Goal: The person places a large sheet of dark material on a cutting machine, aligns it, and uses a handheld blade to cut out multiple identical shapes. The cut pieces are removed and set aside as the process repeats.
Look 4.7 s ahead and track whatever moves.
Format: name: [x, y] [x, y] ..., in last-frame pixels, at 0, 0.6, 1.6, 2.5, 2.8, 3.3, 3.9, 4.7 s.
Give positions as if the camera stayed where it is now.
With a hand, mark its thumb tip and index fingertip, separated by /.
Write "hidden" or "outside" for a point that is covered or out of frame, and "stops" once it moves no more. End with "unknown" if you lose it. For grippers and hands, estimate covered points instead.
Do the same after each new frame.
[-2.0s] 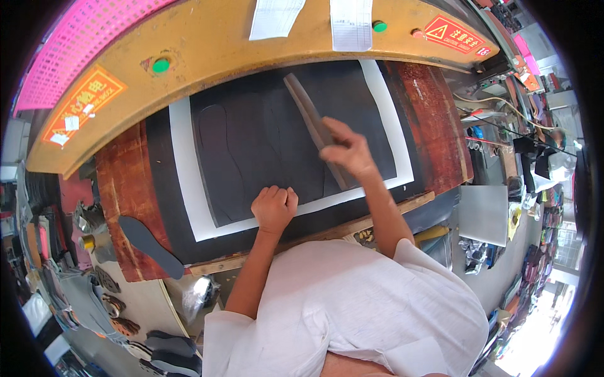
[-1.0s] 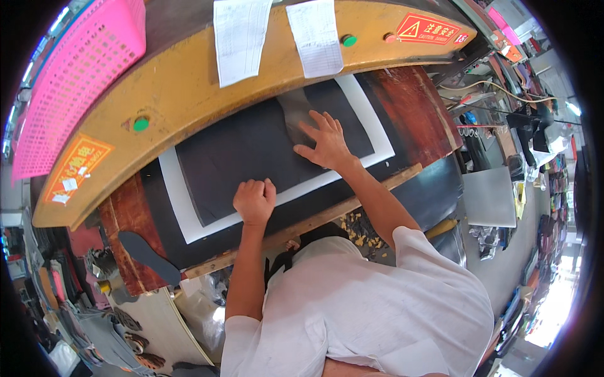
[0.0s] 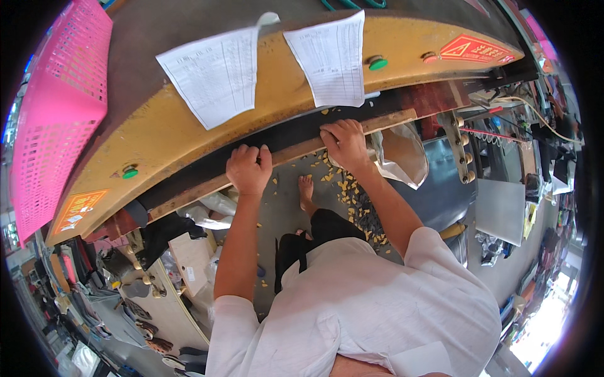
sole-shaped metal cutting die: hidden [307, 134] [366, 163] [353, 114] [352, 116] [348, 120] [344, 125] [440, 185]
large dark material sheet: hidden [266, 171] [292, 212] [262, 143] [260, 147] [257, 157] [253, 172] [291, 213]
red wooden sliding table with cutting mat: [278, 141] [294, 182] [312, 225] [296, 155] [294, 138] [278, 136] [283, 169] [312, 217]
left hand: [263, 147]/[257, 160] [296, 197]/[289, 210] [328, 247]/[319, 259] [305, 174]/[296, 183] [292, 148]/[284, 157] [291, 142]/[284, 150] [325, 185]/[318, 191] [339, 243]/[339, 232]
right hand: [325, 133]/[325, 130] [312, 170]/[321, 141] [359, 207]/[362, 188] [381, 126]/[406, 102] [359, 106]/[376, 77] [339, 132]/[338, 125] [335, 143]/[345, 115] [418, 165]/[424, 145]

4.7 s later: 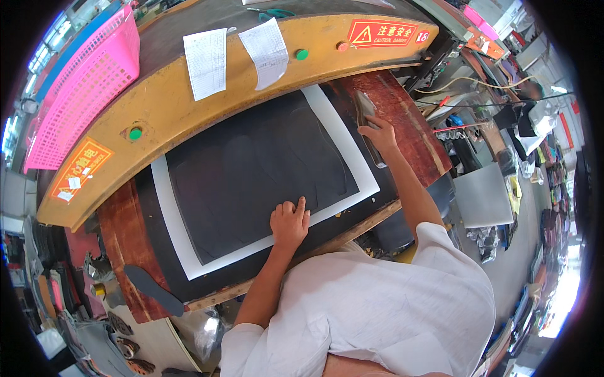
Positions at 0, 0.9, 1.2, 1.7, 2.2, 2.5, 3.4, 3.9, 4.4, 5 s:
large dark material sheet: [257, 179] [263, 175] [258, 178] [264, 179] [266, 177] [267, 177] [261, 186] [264, 188] [256, 193] [254, 195]
bunch of dark cut insoles: hidden hidden hidden hidden hidden hidden [320, 159] [325, 130] [291, 112] [292, 153]
left hand: [306, 213]/[304, 201] [325, 219]/[327, 220] [328, 216]/[332, 215] [324, 202]/[327, 202] [323, 205]/[309, 204] [326, 214]/[314, 217] [337, 200]/[346, 196] [329, 215]/[337, 216] [312, 223]/[320, 226] [302, 222]/[312, 219]
right hand: [359, 132]/[363, 120] [336, 161]/[343, 166] [345, 172]/[354, 174] [348, 176]/[349, 174] [345, 206]/[337, 198] [345, 210]/[342, 206] [349, 190]/[334, 182] [331, 122]/[323, 119] [329, 140]/[315, 128] [297, 149]/[301, 154]

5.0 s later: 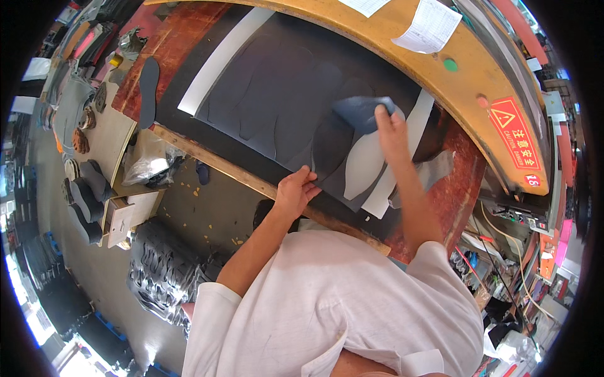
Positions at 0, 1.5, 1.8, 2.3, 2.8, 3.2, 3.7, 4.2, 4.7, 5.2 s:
large dark material sheet: [297, 104] [304, 100] [307, 95] [316, 99] [314, 98] [314, 98] [300, 100] [307, 95] [288, 92] [283, 75]
bunch of dark cut insoles: [361, 112] [338, 137] [339, 126] [336, 131] [335, 126] [341, 113] [389, 55] [314, 106] [342, 52] [276, 83]
left hand: [303, 166]/[312, 173] [323, 168]/[314, 160] [323, 172]/[324, 171] [309, 161]/[312, 161] [307, 158]/[315, 160] [317, 166]/[323, 163] [312, 182]/[315, 179] [273, 151]/[273, 150] [280, 157]/[280, 162] [248, 135]/[250, 143]
right hand: [368, 113]/[365, 122] [337, 167]/[338, 154] [339, 174]/[342, 150] [332, 178]/[331, 160] [322, 182]/[320, 153] [334, 148]/[336, 144] [377, 90]/[377, 79] [280, 139]/[285, 134] [344, 50]/[358, 71] [257, 122]/[256, 109]

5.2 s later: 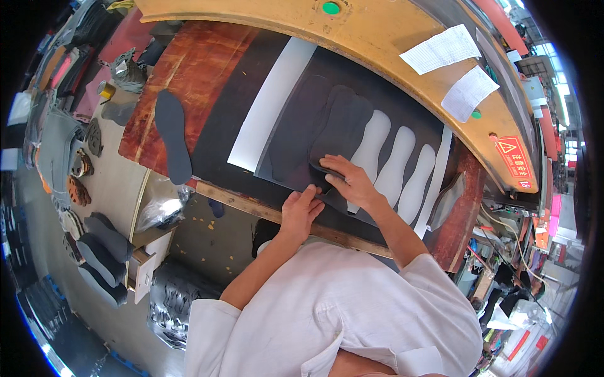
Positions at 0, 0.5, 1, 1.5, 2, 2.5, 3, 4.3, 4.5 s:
large dark material sheet: [340, 123] [344, 131] [356, 135] [351, 134] [344, 153] [353, 137] [359, 127] [348, 131] [352, 145]
bunch of dark cut insoles: [340, 135] [337, 140] [336, 137] [344, 132] [346, 59] [304, 117] [308, 111] [412, 49] [455, 23]
left hand: [311, 186]/[311, 192] [305, 192]/[304, 196] [299, 182]/[308, 179] [310, 191]/[315, 189] [302, 188]/[306, 189] [273, 175]/[272, 177] [267, 164]/[275, 162] [278, 175]/[279, 174] [279, 180]/[279, 182]
right hand: [325, 176]/[320, 161] [319, 187]/[317, 167] [314, 194]/[310, 165] [323, 167]/[322, 149] [330, 108]/[331, 90] [281, 161]/[281, 143] [283, 160]/[281, 137] [474, 50]/[467, 50] [490, 39]/[502, 44]

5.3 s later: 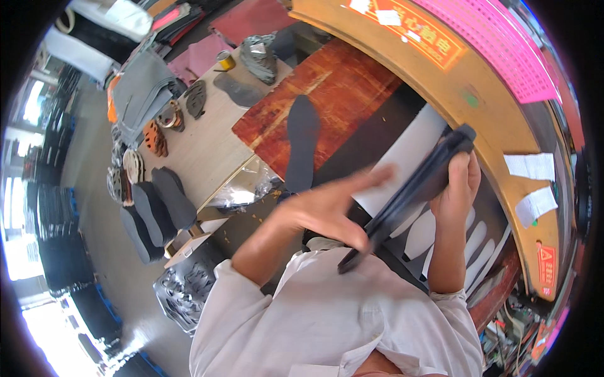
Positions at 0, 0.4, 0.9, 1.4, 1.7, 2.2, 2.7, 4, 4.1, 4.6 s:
sole-shaped metal cutting die: [488, 287] [488, 287] [488, 287] [488, 287] [488, 287] [488, 287] [488, 287] [488, 287] [485, 285] [488, 253]
large dark material sheet: [434, 231] [434, 231] [434, 231] [434, 231] [434, 231] [440, 230] [433, 222] [429, 221] [429, 215] [426, 213]
bunch of dark cut insoles: [411, 196] [351, 152] [295, 128] stops
left hand: [367, 253]/[388, 170] [372, 182]/[359, 148] [316, 150]/[290, 131] [325, 156]/[316, 135] [352, 201]/[336, 183] [359, 202]/[354, 191] [293, 242]/[293, 238] [344, 205]/[343, 191] [343, 207]/[342, 198] [348, 204]/[350, 202]
right hand: [460, 155]/[444, 140] [404, 131]/[390, 122] [396, 198]/[390, 195] [419, 237]/[416, 232] [449, 287]/[457, 287] [447, 302]/[447, 302] [400, 344]/[399, 343] [477, 280]/[484, 286] [477, 275]/[489, 279] [463, 262]/[477, 256]

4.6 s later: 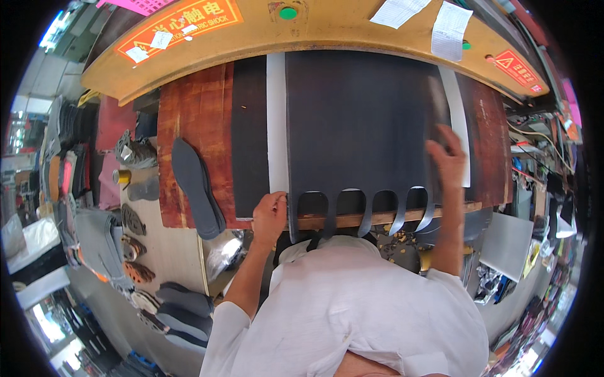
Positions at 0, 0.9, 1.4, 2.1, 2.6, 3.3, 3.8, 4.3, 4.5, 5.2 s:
sole-shaped metal cutting die: [439, 123] [297, 121] [297, 102] [299, 71] [299, 71] [299, 71] [299, 71] [299, 71] [308, 61] [352, 84]
large dark material sheet: [361, 132] [368, 87] stops
red wooden sliding table with cutting mat: [344, 141] [344, 141] [337, 139] [337, 104] [328, 116] [325, 97] [358, 99] [336, 108] [344, 95] [341, 117]
left hand: [282, 197]/[283, 193] [277, 208]/[276, 204] [270, 185]/[271, 181] [271, 118]/[269, 119] [271, 120]/[267, 124] [269, 89]/[263, 94] [254, 90]/[249, 92] [258, 134]/[258, 132] [291, 117]/[292, 114] [294, 182]/[296, 173]
right hand: [429, 144]/[439, 127] [297, 143]/[302, 122] [309, 139]/[318, 121] [340, 112]/[342, 105] [346, 115]/[344, 108] [284, 34]/[288, 41] [322, 97]/[329, 99] [328, 137]/[332, 135] [313, 96]/[321, 76] [351, 136]/[354, 110]

